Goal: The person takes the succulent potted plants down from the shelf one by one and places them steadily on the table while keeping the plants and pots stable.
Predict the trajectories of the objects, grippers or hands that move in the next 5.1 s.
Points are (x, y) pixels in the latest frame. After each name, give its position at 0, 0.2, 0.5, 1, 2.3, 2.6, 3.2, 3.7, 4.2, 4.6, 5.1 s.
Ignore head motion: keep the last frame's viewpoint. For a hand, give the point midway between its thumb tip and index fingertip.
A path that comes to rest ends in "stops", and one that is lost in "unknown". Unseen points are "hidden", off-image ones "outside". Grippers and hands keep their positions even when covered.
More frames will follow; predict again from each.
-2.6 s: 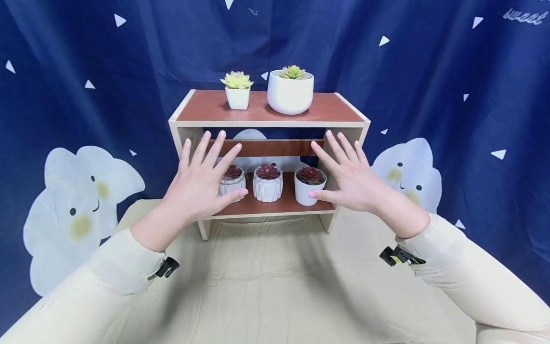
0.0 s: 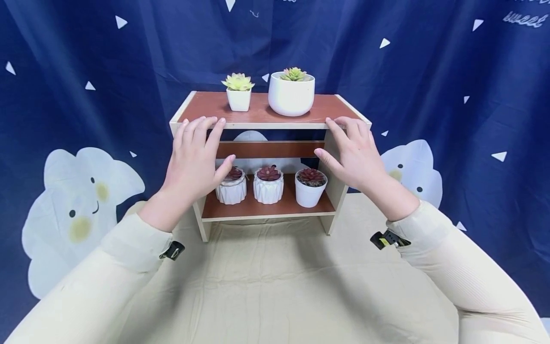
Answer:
left hand: (225, 137) (224, 135) (223, 133) (223, 127) (231, 123) (231, 123) unknown
right hand: (321, 134) (320, 132) (317, 132) (314, 130) (309, 125) (309, 125) (309, 121) (307, 113) (309, 104) (308, 96) (303, 87)

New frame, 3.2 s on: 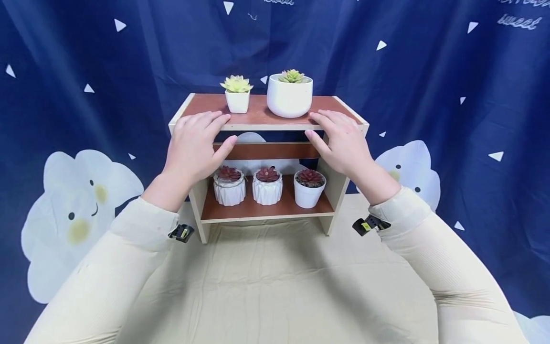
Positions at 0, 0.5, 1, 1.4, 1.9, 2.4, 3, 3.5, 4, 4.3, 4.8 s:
right hand: (307, 123) (305, 114) (307, 106) (306, 98) (301, 89) (299, 86) (299, 82) (295, 83) (294, 85) (296, 85) (299, 86)

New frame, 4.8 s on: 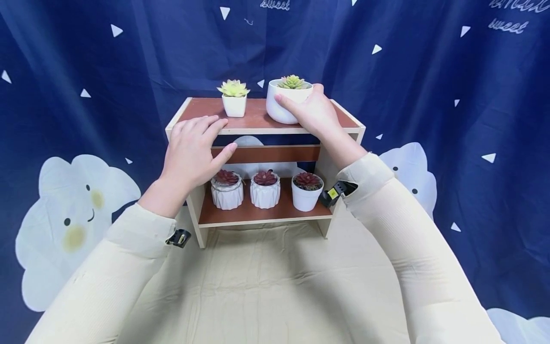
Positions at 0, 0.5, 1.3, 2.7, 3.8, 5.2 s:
green succulent in large round white pot: (290, 100) (291, 103) (297, 107) (321, 114) (347, 127) (365, 141)
right hand: (295, 89) (298, 92) (302, 96) (327, 104) (355, 115) (371, 132)

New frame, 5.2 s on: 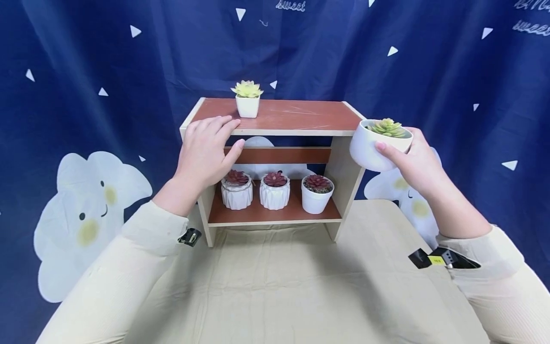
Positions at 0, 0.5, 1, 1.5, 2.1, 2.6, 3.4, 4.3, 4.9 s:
green succulent in large round white pot: (381, 144) (386, 148) (391, 153) (396, 159) (395, 163) (392, 167) (388, 176) (382, 183) (377, 190)
right hand: (388, 135) (382, 145) (389, 150) (391, 156) (394, 163) (400, 163) (392, 171) (387, 181) (382, 188)

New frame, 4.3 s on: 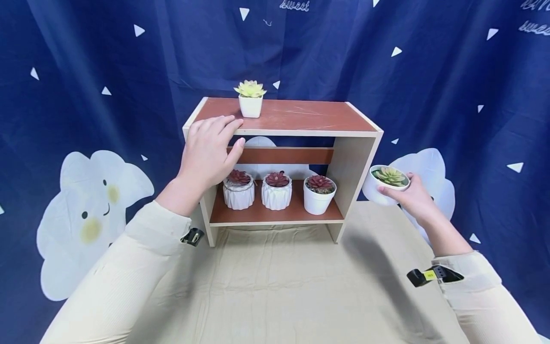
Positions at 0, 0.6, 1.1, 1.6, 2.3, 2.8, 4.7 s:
green succulent in large round white pot: (385, 184) (380, 191) (376, 197) (373, 202) (369, 207) (367, 210) (358, 220)
right hand: (390, 182) (385, 189) (380, 196) (378, 200) (374, 204) (371, 208) (359, 218)

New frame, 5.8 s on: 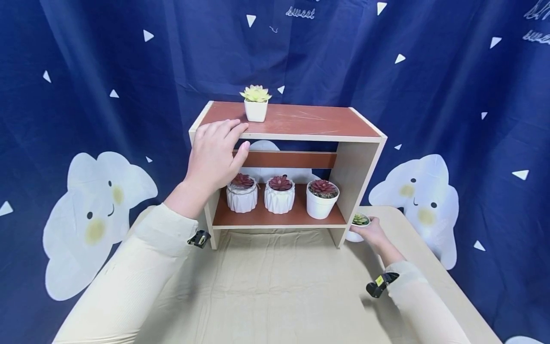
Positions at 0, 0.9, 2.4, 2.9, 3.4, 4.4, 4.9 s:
right hand: (359, 224) (359, 230) (359, 231) (360, 230) (363, 228) (369, 224) (371, 219)

